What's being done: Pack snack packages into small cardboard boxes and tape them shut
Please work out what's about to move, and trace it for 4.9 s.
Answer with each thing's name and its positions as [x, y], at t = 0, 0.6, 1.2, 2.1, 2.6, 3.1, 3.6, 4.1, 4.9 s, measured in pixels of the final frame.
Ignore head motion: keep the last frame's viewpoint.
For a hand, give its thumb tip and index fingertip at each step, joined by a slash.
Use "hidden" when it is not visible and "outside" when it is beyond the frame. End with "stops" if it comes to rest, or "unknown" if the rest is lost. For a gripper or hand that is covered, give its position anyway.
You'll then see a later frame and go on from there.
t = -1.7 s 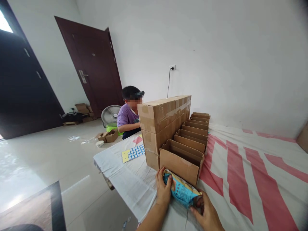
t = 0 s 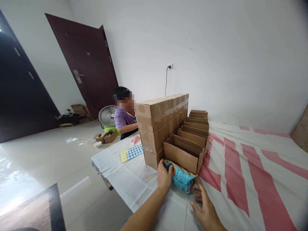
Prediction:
blue snack package: [181, 178] [180, 171] stops
left hand: [170, 165]/[165, 159] [191, 180]/[187, 163] [189, 173]/[187, 159] [185, 188]/[187, 175] stops
right hand: [194, 199]/[197, 182] [194, 199]/[195, 183] [195, 202]/[194, 183] [193, 213]/[188, 193] outside outside [307, 227]/outside outside unknown

